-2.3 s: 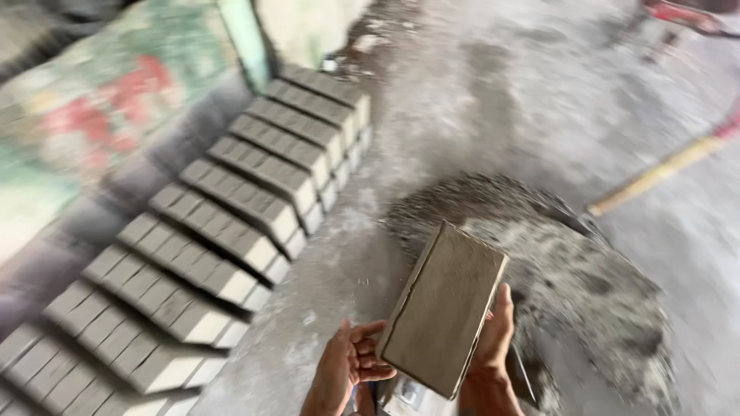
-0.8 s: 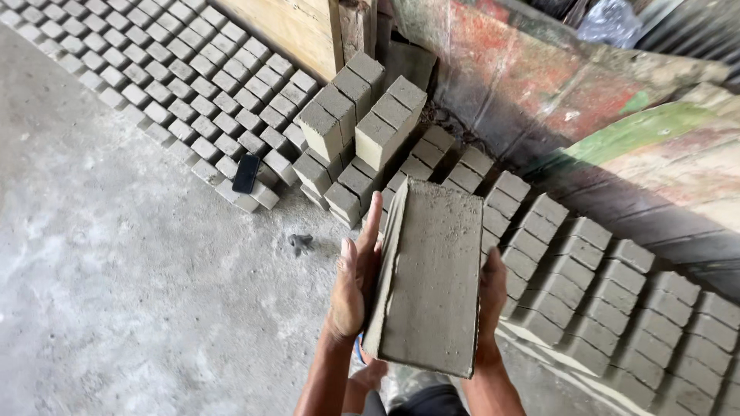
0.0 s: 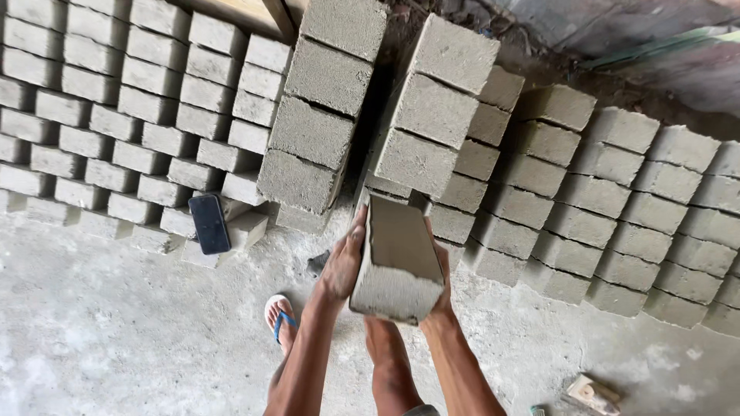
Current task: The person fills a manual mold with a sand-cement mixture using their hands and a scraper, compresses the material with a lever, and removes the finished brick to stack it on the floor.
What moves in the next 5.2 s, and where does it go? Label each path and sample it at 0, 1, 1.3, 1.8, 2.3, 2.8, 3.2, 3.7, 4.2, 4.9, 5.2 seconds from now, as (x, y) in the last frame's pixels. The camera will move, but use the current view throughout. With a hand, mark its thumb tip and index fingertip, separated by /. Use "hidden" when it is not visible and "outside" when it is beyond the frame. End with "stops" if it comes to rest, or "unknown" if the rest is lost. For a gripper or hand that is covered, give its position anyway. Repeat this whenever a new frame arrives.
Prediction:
fresh cement brick: (398, 260) (406, 222) (407, 214) (407, 214) (407, 214) hidden hidden hidden hidden hidden hidden
black base plate: hidden (395, 259) (393, 260) (371, 374) outside outside outside outside outside outside outside
green scrub brush: (538, 411) (538, 411) (538, 411) (538, 411) (538, 411) (538, 411) (538, 411) outside outside outside outside
left hand: (358, 237)/(367, 213) (372, 178)/(374, 188) (374, 219)/(364, 204) (322, 352)/(339, 320) outside outside outside outside outside outside outside
right hand: (454, 260)/(442, 233) (445, 245)/(433, 230) (432, 261)/(431, 251) (411, 360)/(400, 327) outside outside outside outside outside outside outside

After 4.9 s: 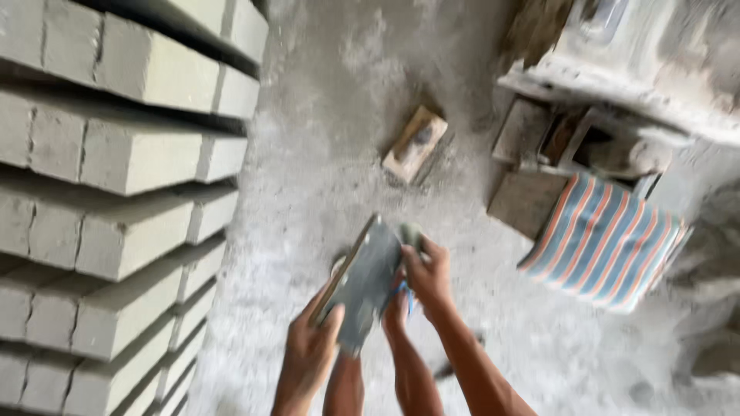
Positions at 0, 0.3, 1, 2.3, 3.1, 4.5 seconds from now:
black base plate: (363, 284) (390, 319) (390, 330) (434, 326) outside (725, 59)
green scrub brush: (410, 239) (428, 276) (424, 266) (413, 247) stops
stool with striped cushion: (601, 243) (601, 243) (601, 243) (601, 243) (601, 243) (680, 209)
left hand: (340, 317)/(343, 290) (365, 365)/(373, 358) (371, 361)/(375, 354) (451, 357)/(444, 332) outside (664, 148)/(631, 155)
right hand: (405, 267)/(405, 265) (416, 295)/(395, 289) (420, 300)/(424, 275) (513, 342)/(517, 312) unknown

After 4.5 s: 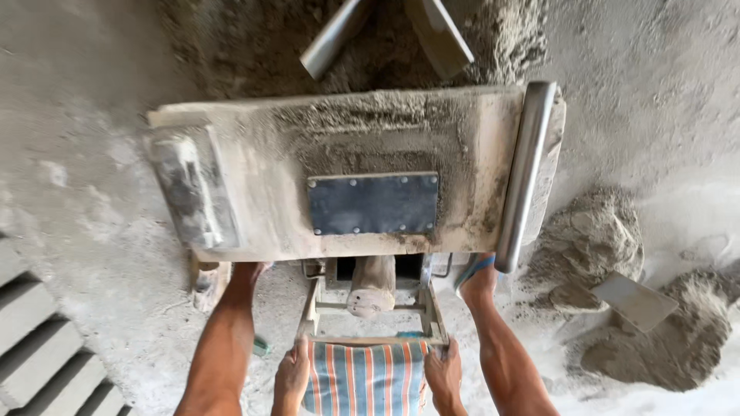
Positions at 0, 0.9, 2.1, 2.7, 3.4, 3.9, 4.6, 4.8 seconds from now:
metal brick mold with handles: (376, 272) (376, 272) (374, 260) (372, 304) (372, 180) (374, 162) stops
metal scraper plate: (335, 37) (335, 37) (335, 37) (335, 37) (335, 37) outside outside outside
metal scraper plate: (442, 37) (442, 37) (442, 37) (442, 37) (442, 37) outside (580, 66) (549, 55)
left hand: (294, 358)/(286, 350) (269, 272)/(261, 276) (302, 261)/(291, 258) (263, 290)/(266, 311) (221, 162)/(245, 179) outside outside outside
right hand: (489, 249)/(482, 247) (430, 318)/(420, 290) (440, 249)/(448, 234) (473, 303)/(472, 320) (509, 169)/(490, 164) outside (602, 47)/(608, 48) (565, 52)/(578, 53)

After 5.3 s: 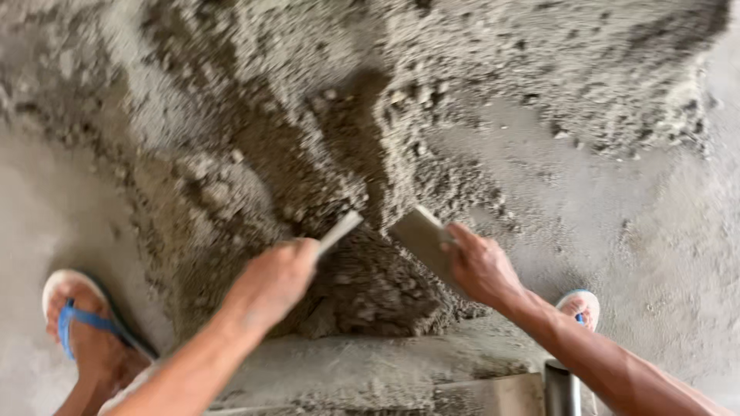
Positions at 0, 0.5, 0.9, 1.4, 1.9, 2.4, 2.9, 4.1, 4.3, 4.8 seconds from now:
metal scraper plate: (335, 235) (298, 246) (298, 244) (215, 391) outside outside outside outside outside outside
metal scraper plate: (423, 240) (405, 238) (407, 237) (533, 352) outside outside outside outside outside outside
left hand: (312, 273)/(311, 268) (292, 275)/(291, 279) (300, 287)/(297, 284) outside outside outside outside outside outside outside
right hand: (442, 261)/(440, 248) (403, 249)/(402, 268) (402, 258)/(400, 280) outside outside outside outside outside outside outside

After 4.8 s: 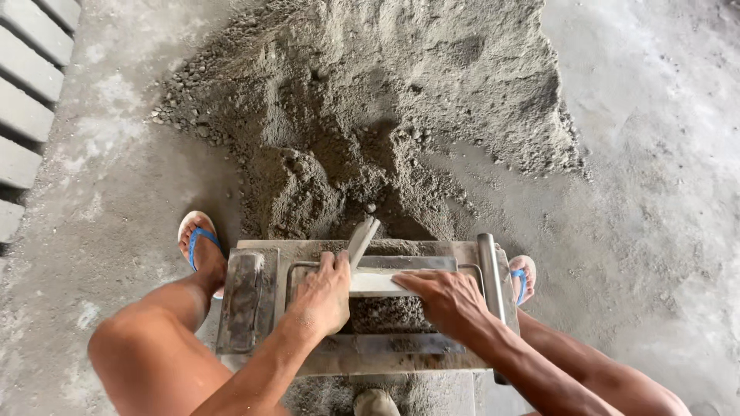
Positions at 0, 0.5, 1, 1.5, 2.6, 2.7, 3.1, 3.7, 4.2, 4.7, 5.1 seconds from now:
metal scraper plate: (361, 243) (364, 259) (413, 264) (307, 219) (361, 213) stops
metal scraper plate: (379, 282) (451, 280) (406, 325) (480, 231) (407, 212) stops
wooden tamper block with handle: hidden hidden hidden hidden hidden hidden hidden hidden outside outside (258, 297)
left hand: (335, 303)/(342, 264) (356, 305)/(354, 287) (368, 279)/(392, 267) (300, 234)/(294, 228) (306, 275)/(309, 288) (304, 278)/(306, 300) (293, 276)/(288, 288) (232, 260)/(233, 268) outside outside/(119, 404) (290, 319)/(276, 274)
right hand: (428, 293)/(397, 286) (473, 327)/(464, 312) (472, 322)/(461, 329) (483, 243)/(481, 252) (484, 289)/(471, 291) (482, 290)/(473, 288) (476, 290)/(467, 287) (394, 240)/(389, 234) outside (50, 401)/(49, 393) (430, 258)/(433, 244)

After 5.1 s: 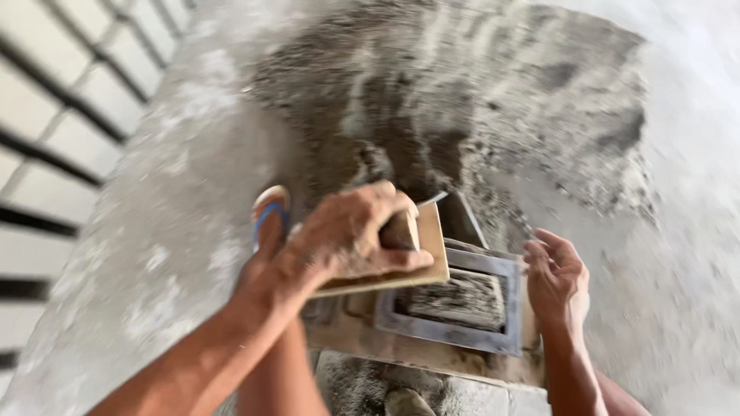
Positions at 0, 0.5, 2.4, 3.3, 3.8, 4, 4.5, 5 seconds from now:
wooden tamper block with handle: (387, 245) (502, 286) (454, 296) (448, 292) (456, 289) (475, 294) (469, 291) (389, 249)
steel pipe: hidden (560, 327) (510, 367) (507, 362) (494, 362) (552, 377) (536, 340) (536, 340)
left hand: (421, 270)/(402, 229) (547, 326)/(525, 290) (430, 329)/(432, 260) (422, 332)/(428, 266) (438, 336)/(433, 265) (497, 342)/(482, 279) (481, 314)/(487, 277) (403, 281)/(411, 239)
right hand: (530, 253)/(532, 241) (552, 305)/(570, 310) (512, 311)/(492, 343) (518, 326)/(487, 341) (505, 361)/(482, 374) (564, 353)/(544, 373) (576, 346)/(567, 349) (447, 282)/(431, 237)

